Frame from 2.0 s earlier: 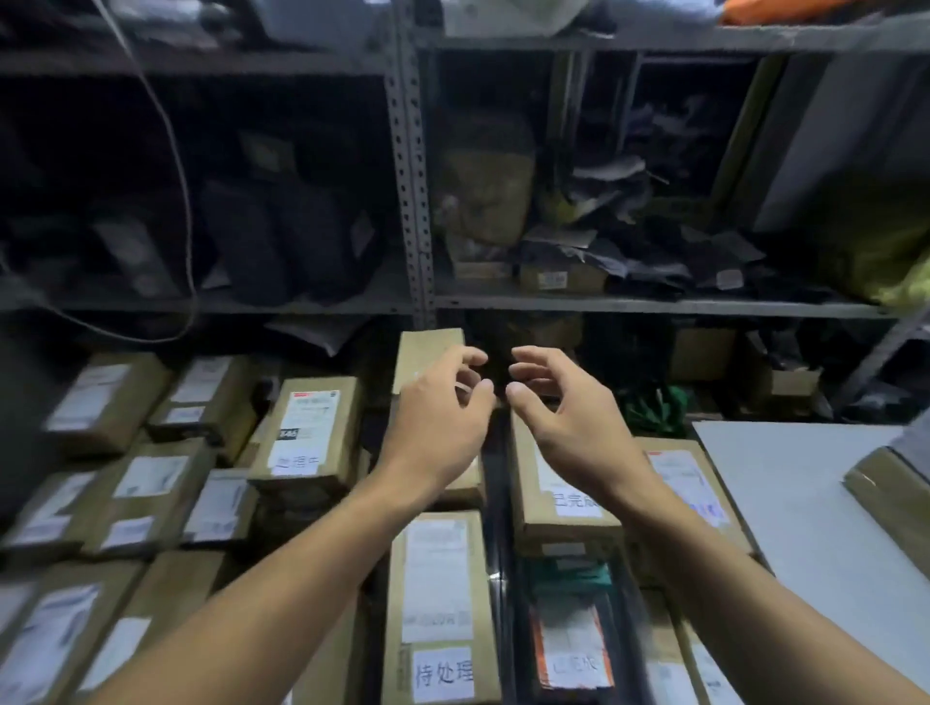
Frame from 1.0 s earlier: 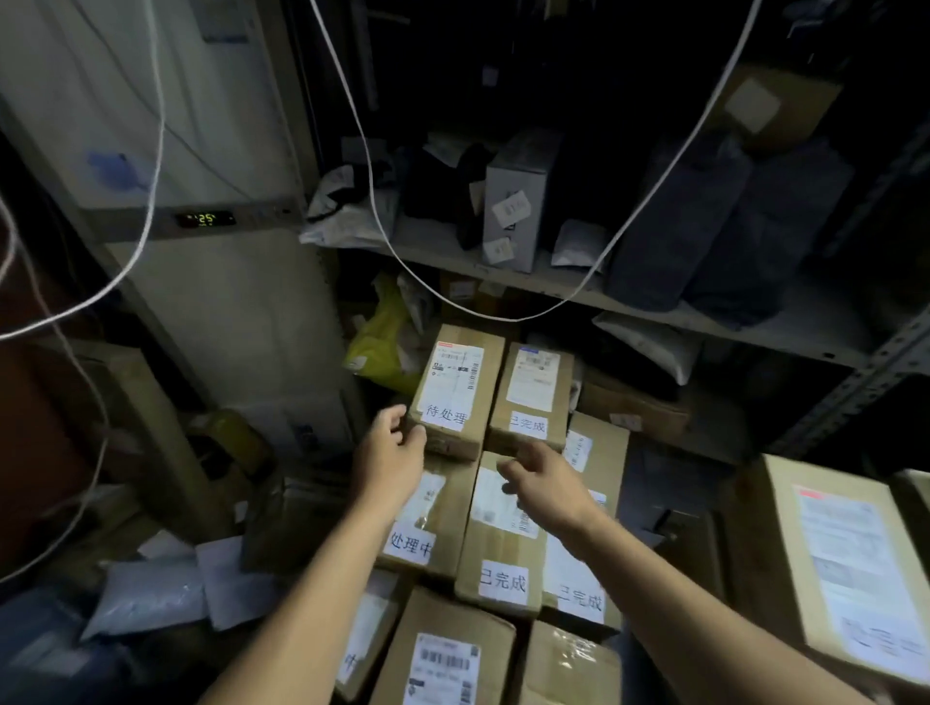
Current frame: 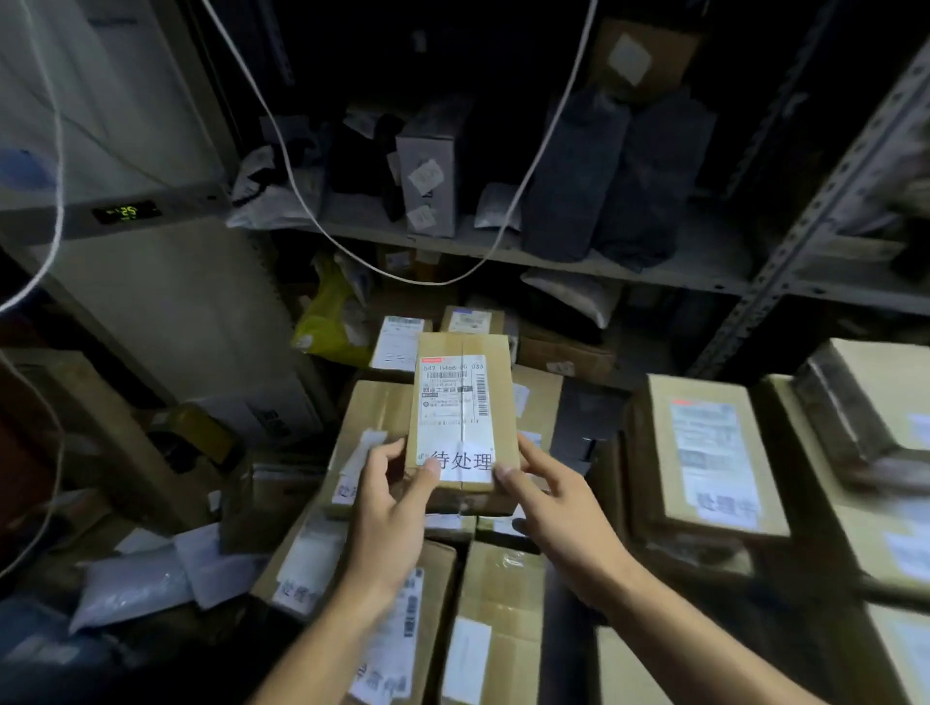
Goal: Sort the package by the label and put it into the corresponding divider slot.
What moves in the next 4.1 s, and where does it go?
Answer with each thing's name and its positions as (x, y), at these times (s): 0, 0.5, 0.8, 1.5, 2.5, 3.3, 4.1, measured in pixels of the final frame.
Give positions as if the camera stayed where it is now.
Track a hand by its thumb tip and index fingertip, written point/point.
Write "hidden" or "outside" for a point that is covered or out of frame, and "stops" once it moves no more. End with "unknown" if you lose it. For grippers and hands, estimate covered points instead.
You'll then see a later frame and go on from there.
cardboard box labeled 待处理 with red-cornered shipping label: (462, 411) (706, 525) (882, 622) outside outside stops
cardboard box labeled 已完成 with crosswise shipping label: (501, 526) (501, 526) (501, 526) (501, 526) (501, 526) (501, 526) (483, 467)
left hand: (435, 461)/(424, 444) (747, 666)/(682, 601) outside outside outside (418, 531)/(405, 507) (460, 536)/(448, 517)
right hand: (494, 463)/(485, 428) (834, 659)/(805, 571) outside outside outside (473, 513)/(485, 488) (513, 517)/(515, 491)

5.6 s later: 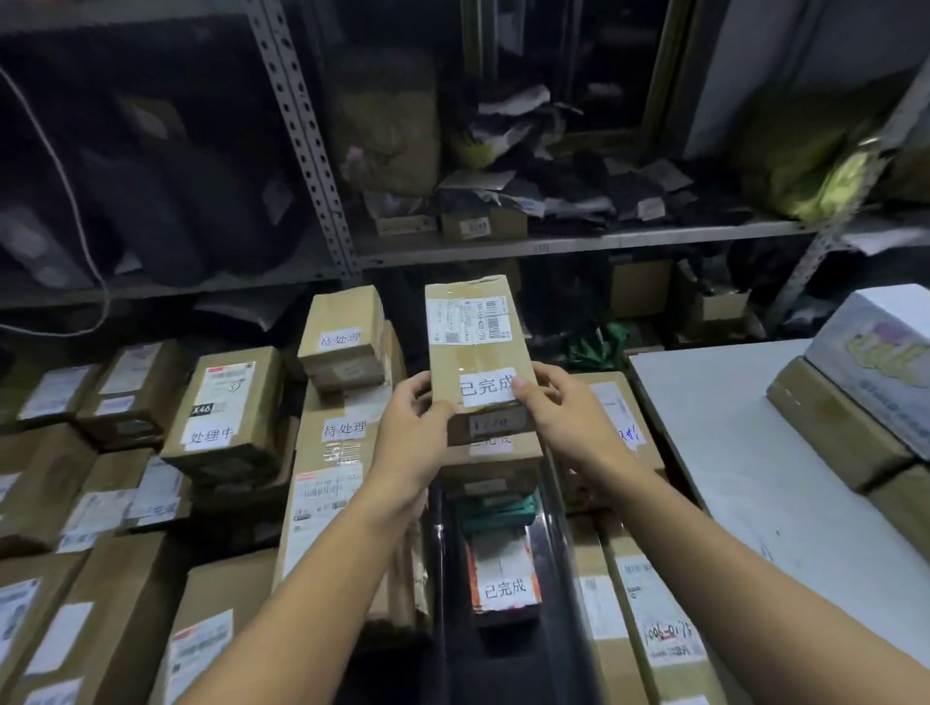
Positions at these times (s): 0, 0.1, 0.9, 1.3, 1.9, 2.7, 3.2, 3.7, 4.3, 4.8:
cardboard box labeled 已完成 with crosswise shipping label: (480, 349) (478, 350) (482, 376) stops
cardboard box labeled 处理中 with torn shipping label: (32, 487) (32, 487) (32, 487) (32, 487) (32, 487) outside (70, 409) (191, 371) stops
left hand: (452, 397)/(445, 370) (452, 389)/(441, 366) (388, 361)/(371, 336) (101, 426)/(106, 407) outside outside outside (136, 407)/(119, 391) (50, 449)/(48, 434) (24, 637)/(37, 612)
right hand: (512, 374)/(511, 363) (505, 371)/(509, 363) (417, 357)/(434, 320) (97, 393)/(120, 358) outside/(33, 485) outside (62, 450)/(85, 417) (195, 403)/(200, 378) (34, 432)/(66, 383) (84, 635)/(124, 616)

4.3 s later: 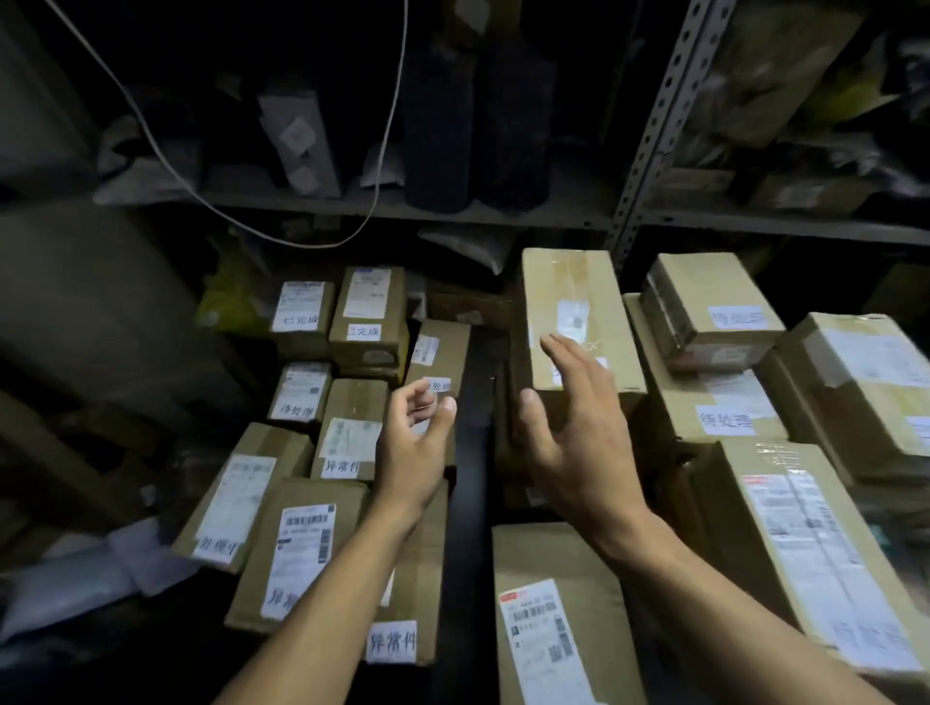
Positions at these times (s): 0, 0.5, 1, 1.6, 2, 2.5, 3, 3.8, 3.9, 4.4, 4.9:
long taped cardboard box labeled 异常件: (407, 581) (402, 564) (406, 553) (439, 548) (520, 623) (662, 670) outside (896, 498) (895, 499) (881, 510) (881, 510)
left hand: (448, 398)/(431, 379) (363, 576)/(352, 547) (361, 573)/(350, 537) (392, 585)/(390, 536) (475, 667)/(474, 618) outside/(600, 664) (929, 529)/outside (890, 505)/(877, 479) (893, 509)/(883, 483) (836, 510)/(831, 444) (299, 527)/(296, 497)
right hand: (524, 392)/(543, 337) (419, 584)/(432, 566) (426, 576)/(430, 565) (483, 568)/(472, 542) (576, 646)/(562, 614) (775, 704)/(749, 658) outside outside outside outside (377, 515)/(375, 481)

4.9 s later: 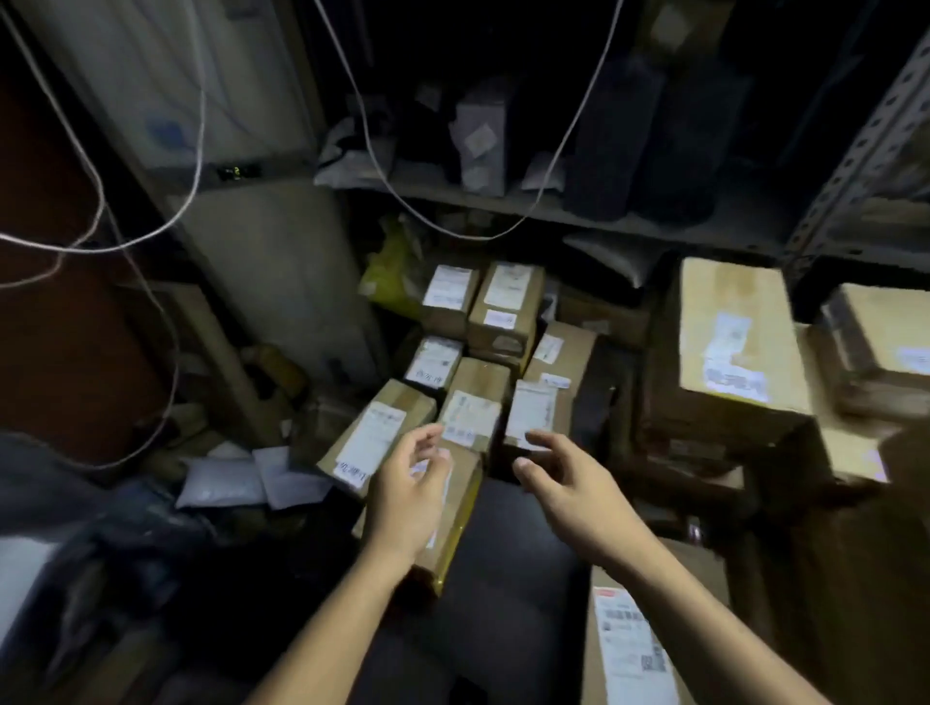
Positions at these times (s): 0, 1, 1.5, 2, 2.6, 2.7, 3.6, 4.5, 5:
wide cardboard box labeled 异常件 with barcode label: (436, 509) (452, 474) (562, 542) (648, 605) (718, 538) (743, 493) outside outside outside
left hand: (443, 454)/(446, 427) (408, 489)/(405, 458) (513, 565)/(505, 514) (598, 638)/(578, 573) (632, 569)/(602, 475) (640, 512)/(616, 425) outside outside outside
right hand: (514, 457)/(514, 431) (469, 504)/(474, 483) (601, 587)/(611, 548) (706, 660)/(710, 615) (850, 643)/(787, 543) (891, 607)/(815, 506) outside outside outside

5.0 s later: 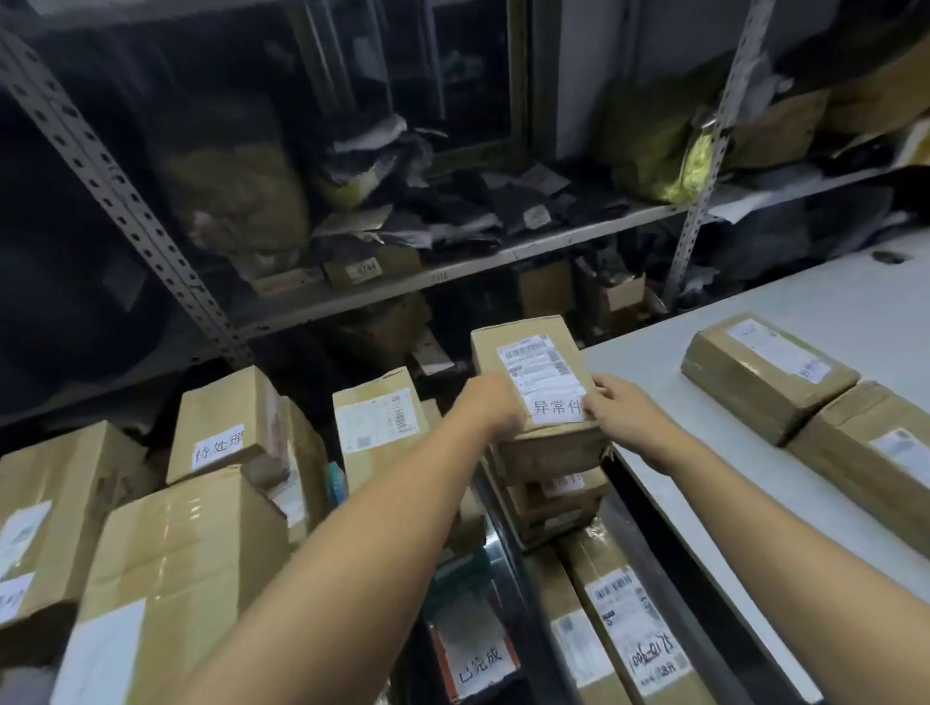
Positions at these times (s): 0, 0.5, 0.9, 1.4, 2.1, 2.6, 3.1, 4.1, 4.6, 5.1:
wide cardboard box labeled 异常件 with barcode label: (538, 385) (533, 408) (521, 442) stops
left hand: (507, 411)/(505, 414) (493, 415)/(490, 429) (300, 357)/(312, 334) outside outside outside outside outside outside outside
right hand: (583, 391)/(573, 381) (569, 399)/(577, 385) (324, 372)/(321, 315) outside outside outside outside outside outside outside

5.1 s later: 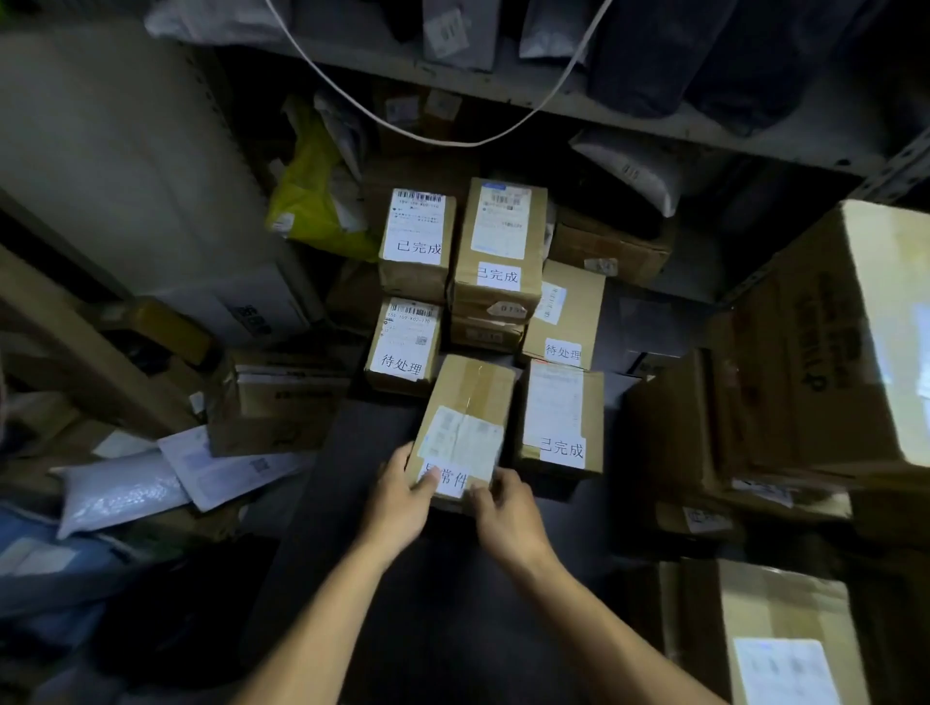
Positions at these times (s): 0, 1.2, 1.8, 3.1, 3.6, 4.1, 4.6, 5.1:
small cardboard box labeled 异常件 with 0277 sticker: (462, 430) hidden outside hidden hidden hidden hidden hidden
small cardboard box labeled 已完成 with large white label: (562, 417) (562, 417) (562, 417) (562, 417) (562, 417) (560, 413) (555, 416) (671, 497)

